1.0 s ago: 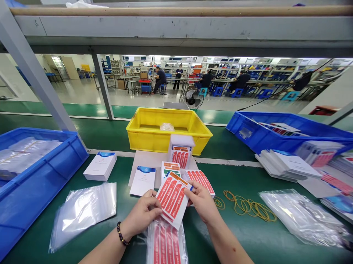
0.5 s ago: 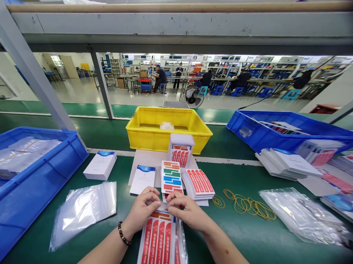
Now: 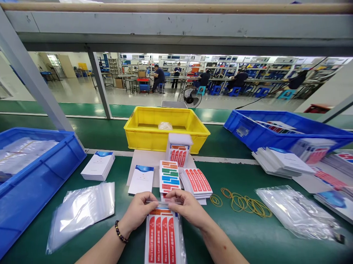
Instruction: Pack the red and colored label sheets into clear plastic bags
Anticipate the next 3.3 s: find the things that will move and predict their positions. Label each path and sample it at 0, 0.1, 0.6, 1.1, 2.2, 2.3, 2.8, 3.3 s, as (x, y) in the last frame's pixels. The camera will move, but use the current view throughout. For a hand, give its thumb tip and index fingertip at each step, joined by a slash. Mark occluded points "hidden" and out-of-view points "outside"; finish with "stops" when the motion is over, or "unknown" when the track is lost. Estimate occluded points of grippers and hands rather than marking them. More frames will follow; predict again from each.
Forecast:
clear plastic bag: hidden hidden hidden hidden (144, 214) (151, 213) (153, 217) (164, 225)
left hand: (160, 203)/(156, 207) (160, 204)/(156, 208) (164, 207)/(161, 209) (143, 189)/(147, 191) (138, 209)/(133, 221) (149, 210)/(143, 221) (159, 200)/(155, 208) (159, 206)/(152, 213)
right hand: (168, 206)/(166, 200) (167, 205)/(169, 206) (165, 206)/(166, 211) (172, 191)/(170, 194) (158, 211)/(152, 202) (157, 210)/(152, 197) (159, 208)/(156, 209) (168, 195)/(168, 202)

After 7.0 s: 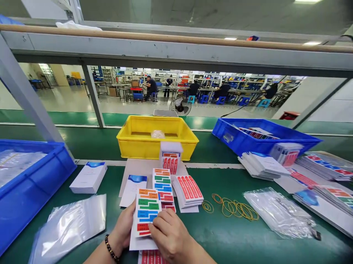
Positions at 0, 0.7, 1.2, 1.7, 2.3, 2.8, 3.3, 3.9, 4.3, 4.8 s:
clear plastic bag: hidden (177, 242) (177, 243) (174, 247) (171, 251) (171, 254) (158, 253) (157, 253) (157, 254) (150, 251)
white and blue card: (142, 238) (140, 221) (141, 221) hidden hidden hidden hidden hidden hidden hidden
multicolored label sheet: (148, 212) (152, 225) (152, 226) (144, 230) (154, 231) (154, 231) (166, 195) (166, 207) (167, 208) (150, 256)
red label sheet: (189, 188) (187, 186) (187, 185) (152, 213) (152, 230) (152, 230) (163, 198) (163, 208) (164, 210) (149, 257)
left hand: (143, 198)/(154, 202) (150, 209)/(152, 206) (151, 210)/(152, 208) (143, 199)/(153, 206) (154, 219)/(158, 216) (155, 221)/(158, 217) (154, 232)/(155, 241) (154, 225)/(154, 230) (154, 225)/(155, 230) (150, 213)/(150, 220)
right hand: (154, 233)/(150, 230) (184, 189)/(191, 191) (192, 192)/(191, 195) (155, 228)/(148, 222) (168, 202)/(165, 202) (164, 204)/(165, 202) (177, 190)/(178, 186) (173, 194)/(175, 190) (173, 195)/(174, 187) (158, 222)/(158, 222)

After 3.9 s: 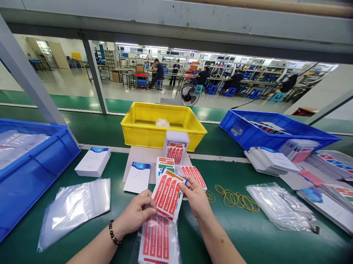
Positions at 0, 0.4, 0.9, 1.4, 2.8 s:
clear plastic bag: (160, 235) (160, 236) (153, 232) (158, 232) (160, 232)
multicolored label sheet: (169, 194) (170, 195) (153, 236) (157, 235) hidden
red label sheet: (167, 195) (168, 197) (153, 237) (157, 237) (158, 231)
left hand: (158, 210)/(157, 214) (158, 210)/(158, 214) (154, 199)/(153, 205) (156, 202)/(151, 206) (85, 208)/(73, 218)
right hand: (178, 183)/(179, 179) (178, 183)/(179, 176) (162, 207)/(161, 207) (163, 204)/(163, 202) (169, 193)/(166, 194)

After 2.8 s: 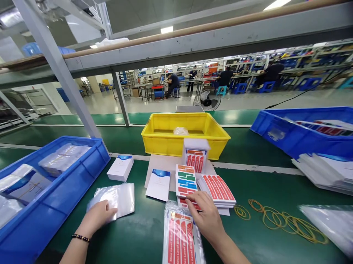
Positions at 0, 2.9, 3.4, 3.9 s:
white and blue card: (158, 184) (162, 178) (157, 183) (162, 199)
right hand: (189, 200)/(186, 200) (169, 195)/(168, 191) (159, 199)/(160, 194) (178, 206)/(171, 202)

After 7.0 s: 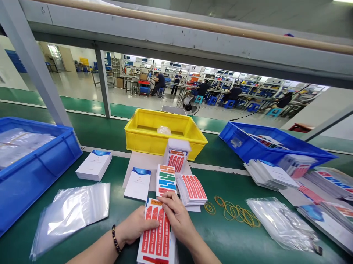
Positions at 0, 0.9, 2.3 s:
clear plastic bag: (173, 248) (159, 243) (154, 241)
multicolored label sheet: (157, 230) (171, 201) (154, 245)
red label sheet: (157, 231) (169, 202) (154, 245)
left hand: (160, 223)/(164, 219) (157, 220)/(156, 226) (156, 209)/(151, 213)
right hand: (166, 204)/(158, 198) (180, 190)/(180, 188) (163, 213)/(163, 211)

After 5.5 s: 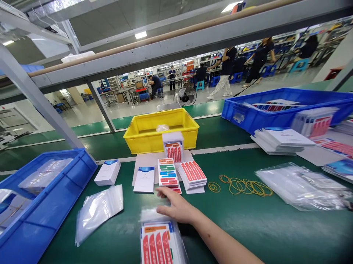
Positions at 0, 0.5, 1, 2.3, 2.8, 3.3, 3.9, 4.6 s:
stack of bagged label sheets: (162, 243) (146, 204) (146, 201) (172, 150) stops
right hand: (158, 215)/(155, 192) (158, 206)/(155, 189) (158, 211)/(159, 180) (178, 156)/(179, 148) (178, 149)/(183, 141) (178, 139)/(181, 136) (192, 163)/(194, 155) (196, 166)/(196, 161)

